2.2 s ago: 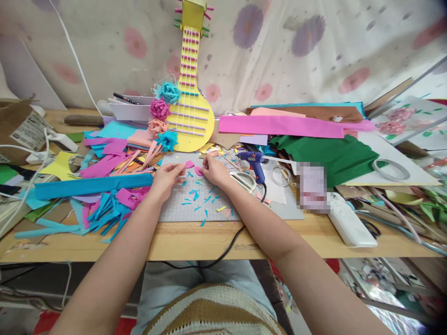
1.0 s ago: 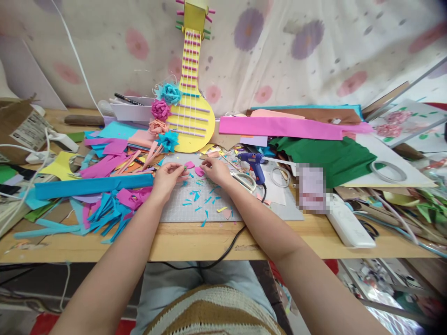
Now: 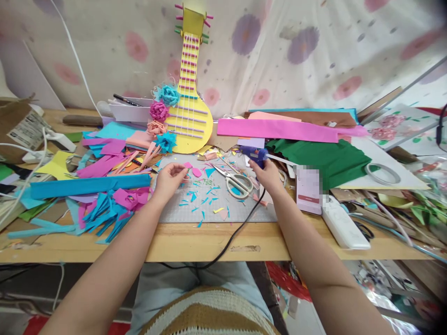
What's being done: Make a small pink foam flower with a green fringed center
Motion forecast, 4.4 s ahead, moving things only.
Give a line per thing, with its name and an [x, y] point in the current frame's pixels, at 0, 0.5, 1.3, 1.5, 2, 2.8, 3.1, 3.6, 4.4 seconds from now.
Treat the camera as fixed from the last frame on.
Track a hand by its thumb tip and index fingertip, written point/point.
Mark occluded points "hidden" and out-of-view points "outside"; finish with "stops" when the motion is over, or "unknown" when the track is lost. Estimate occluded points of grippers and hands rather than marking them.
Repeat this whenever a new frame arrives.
blue hot glue gun: [257, 154] [223, 166] [256, 156] [252, 157] [249, 157] [250, 156] [242, 160] [223, 170] [223, 170]
left hand: [191, 169]/[185, 169] [190, 170]/[186, 168] [185, 171]/[185, 170] [181, 173]/[181, 172] [196, 171]/[192, 169] [191, 165]/[188, 165] [191, 164]/[187, 159] [191, 169]/[190, 168] [192, 170]/[191, 170]
right hand: [249, 161]/[251, 162] [217, 171]/[218, 174] [248, 160]/[248, 165] [246, 161]/[247, 166] [243, 162]/[244, 166] [242, 160]/[242, 166] [234, 166]/[231, 170] [217, 176]/[220, 176] [216, 176]/[219, 174]

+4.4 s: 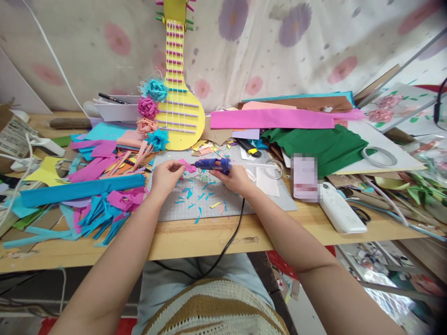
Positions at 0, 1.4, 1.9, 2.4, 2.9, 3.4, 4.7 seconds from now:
blue hot glue gun: [217, 165] [225, 158] [243, 154] stops
green fringed flower center: hidden hidden hidden hidden [180, 177] [206, 166] [196, 170]
pink foam petal: [183, 164] [184, 164] [176, 160] [172, 158] [173, 160] [189, 169] [192, 174]
left hand: [186, 167]/[185, 167] [187, 166]/[186, 167] [173, 160]/[172, 160] [169, 159]/[169, 159] [170, 159]/[170, 159] [190, 169]/[186, 171] [197, 175]/[194, 176]
right hand: [211, 171]/[214, 169] [219, 163]/[223, 164] [236, 158]/[242, 159] [207, 176]/[208, 172] [181, 178]/[184, 172] [209, 165]/[211, 160] [200, 172]/[202, 172]

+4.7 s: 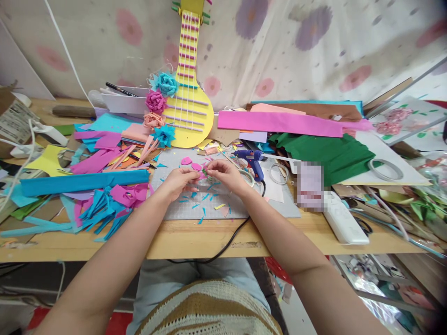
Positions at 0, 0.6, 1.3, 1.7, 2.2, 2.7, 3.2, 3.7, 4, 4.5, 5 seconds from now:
pink foam petal: [198, 173] [198, 173] [201, 167] [199, 166] [199, 167] [198, 167] [198, 166] [198, 167] [203, 169] [204, 169] [206, 166]
left hand: [203, 175]/[200, 176] [204, 175]/[200, 176] [205, 173]/[201, 169] [208, 172]/[204, 170] [208, 171]/[206, 168] [207, 171]/[205, 168] stops
right hand: [207, 172]/[209, 172] [206, 175]/[207, 174] [209, 165]/[216, 165] [207, 165]/[216, 165] [208, 164]/[218, 164] [208, 164]/[219, 164] [208, 165]/[219, 164] [207, 166]/[216, 165] [210, 165]/[215, 166] [209, 166]/[217, 164] [212, 161]/[215, 164]

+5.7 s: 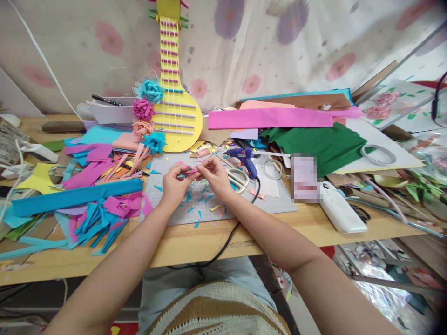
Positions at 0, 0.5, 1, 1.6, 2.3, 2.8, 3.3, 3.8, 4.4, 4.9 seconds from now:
blue hot glue gun: [245, 156] [245, 156] [245, 156] [245, 156] [245, 156] [245, 156] [245, 156] [245, 156] [245, 147] [214, 165]
green fringed flower center: [193, 172] [191, 174] [187, 177] [164, 164] [173, 174] [178, 178] [178, 183] stops
pink foam petal: [193, 172] [191, 174] [187, 177] [164, 164] [173, 174] [178, 178] [178, 183] stops
pink foam petal: hidden hidden hidden [189, 170] [189, 170] [192, 167] [184, 169] [181, 166] stops
left hand: [199, 174]/[192, 172] [196, 174]/[195, 171] [193, 178]/[197, 173] [177, 166]/[171, 164] [182, 176]/[180, 166] [186, 182]/[185, 172] [183, 165]/[184, 174] [182, 167]/[180, 166] [183, 167]/[180, 165] [182, 168]/[182, 169]
right hand: [198, 166]/[204, 168] [200, 166]/[204, 167] [198, 176]/[202, 169] [203, 175]/[202, 172] [193, 171]/[193, 172] [200, 167]/[196, 168] [189, 171]/[189, 172] [247, 173]/[260, 179] [237, 157]/[240, 157] [207, 172]/[210, 173]

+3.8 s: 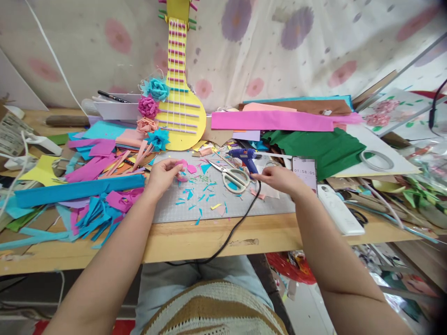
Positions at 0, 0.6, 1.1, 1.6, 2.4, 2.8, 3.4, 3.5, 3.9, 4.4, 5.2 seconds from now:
blue hot glue gun: [247, 156] [248, 147] [217, 164] [216, 164] [216, 165] [216, 167] [244, 155] stops
green fringed flower center: [180, 179] [180, 179] [180, 179] [180, 179] [180, 179] [180, 179] [180, 179] [180, 179] [180, 179] [179, 179] [201, 168]
pink foam petal: [180, 179] [180, 179] [180, 179] [180, 179] [180, 179] [180, 179] [180, 179] [180, 179] [180, 179] [179, 179] [201, 168]
pink foam petal: [184, 164] [184, 164] [183, 164] [183, 164] [184, 164] [183, 164] [178, 160] [177, 159] [171, 159] [173, 160] [190, 170]
left hand: [185, 165]/[183, 164] [185, 164]/[183, 163] [185, 166]/[185, 167] [185, 167]/[185, 168] [185, 166]/[185, 167] [185, 165]/[183, 166] [177, 159]/[176, 160] [176, 159]/[175, 159] [171, 158]/[171, 158] [172, 159]/[173, 159] [195, 172]/[192, 173]
right hand: [249, 173]/[261, 180] [239, 157]/[242, 158] [210, 170]/[212, 172] [209, 170]/[210, 168] [208, 172]/[209, 170] [209, 174]/[209, 172] [238, 159]/[242, 161] [237, 160]/[242, 161] [238, 176]/[246, 174] [184, 180]/[185, 179] [204, 173]/[206, 166]

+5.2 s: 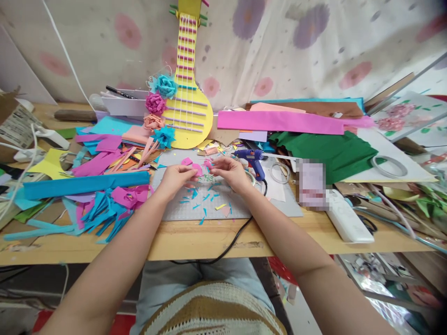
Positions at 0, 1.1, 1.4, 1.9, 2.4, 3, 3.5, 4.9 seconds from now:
green fringed flower center: [209, 167] [203, 173] stops
pink foam petal: [209, 167] [203, 173] stops
left hand: [201, 170]/[198, 171] [204, 172]/[202, 176] [203, 172]/[203, 175] [197, 168]/[200, 171] [206, 171]/[200, 170] [207, 172]/[200, 170] [206, 176]/[201, 172] [210, 178]/[203, 169]
right hand: [210, 172]/[212, 165] [206, 174]/[204, 173] [205, 174]/[205, 172] [206, 174]/[207, 172] [203, 175]/[208, 172] [204, 174]/[203, 173] [204, 171]/[205, 173] [203, 177]/[211, 172]

